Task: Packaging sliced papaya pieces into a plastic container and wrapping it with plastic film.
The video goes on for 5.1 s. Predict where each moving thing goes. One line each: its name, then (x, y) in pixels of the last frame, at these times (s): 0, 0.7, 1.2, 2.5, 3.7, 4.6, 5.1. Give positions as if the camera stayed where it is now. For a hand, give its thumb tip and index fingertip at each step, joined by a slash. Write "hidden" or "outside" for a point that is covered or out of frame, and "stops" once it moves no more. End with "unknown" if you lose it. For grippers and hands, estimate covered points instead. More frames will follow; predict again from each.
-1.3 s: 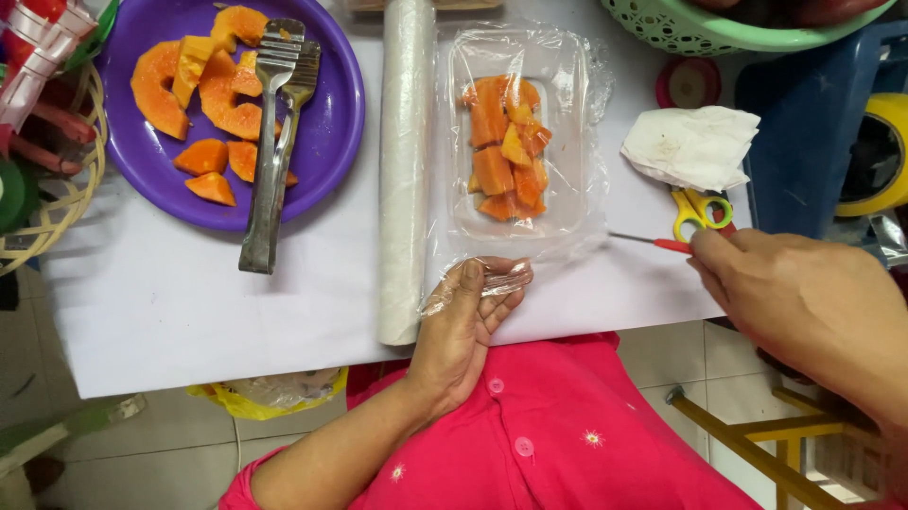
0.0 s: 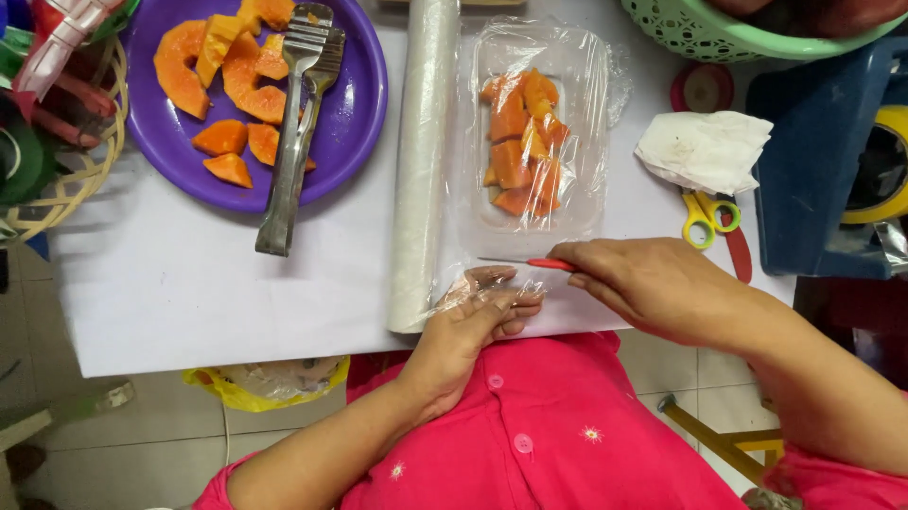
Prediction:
small red-handled knife: (542, 262) (561, 226) (567, 203) (546, 272) (514, 269) (603, 268) (510, 269)
roll of plastic film: (423, 163) (423, 163) (423, 163) (423, 163) (431, 146) stops
sheet of clear plastic film: (528, 167) (529, 170) (532, 165) (538, 166) (534, 153) stops
left hand: (510, 295)/(512, 276) (517, 322)/(535, 320) (515, 315)/(518, 300) (464, 275)/(483, 266) (464, 293)/(483, 253) (457, 289)/(485, 232) (455, 291)/(488, 232)
right hand: (578, 284)/(555, 259) (573, 268)/(579, 226) (579, 237)/(593, 203) (580, 288)/(579, 275) (548, 280)/(552, 272) (646, 291)/(657, 287) (554, 282)/(561, 279)

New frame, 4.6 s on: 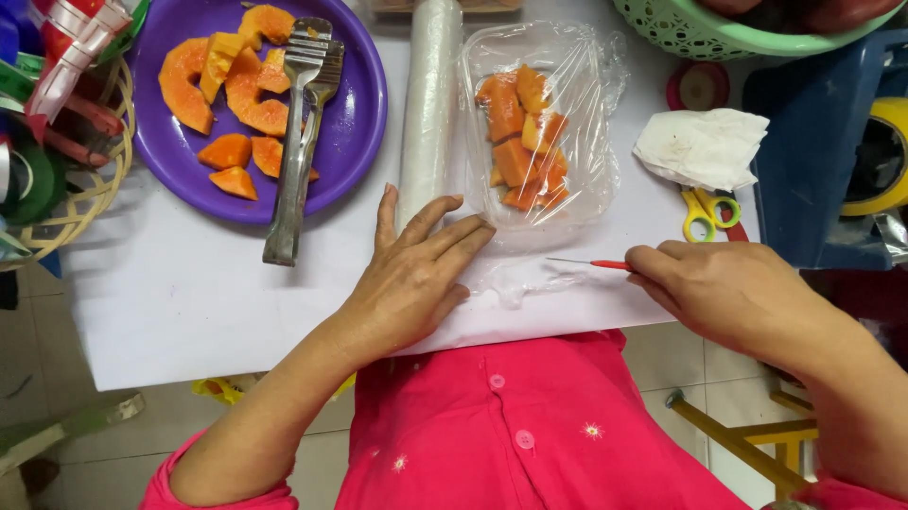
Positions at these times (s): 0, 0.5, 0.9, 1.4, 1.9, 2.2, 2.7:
small red-handled knife: (604, 264) (512, 267) (575, 266) (553, 273) (648, 174) (642, 137) (638, 141)
roll of plastic film: (428, 144) (428, 149) (427, 153) (426, 159) (421, 177) (390, 205) hidden
left hand: (461, 289)/(487, 231) (459, 291)/(490, 232) (452, 295)/(486, 227) (457, 299)/(476, 235) (427, 273)/(410, 197) (405, 316)/(352, 233) unknown
right hand: (648, 284)/(659, 280) (557, 279)/(563, 276) (616, 286)/(631, 278) (584, 290)/(594, 281) (651, 207)/(635, 199) (640, 174)/(629, 169) (633, 174)/(626, 166)

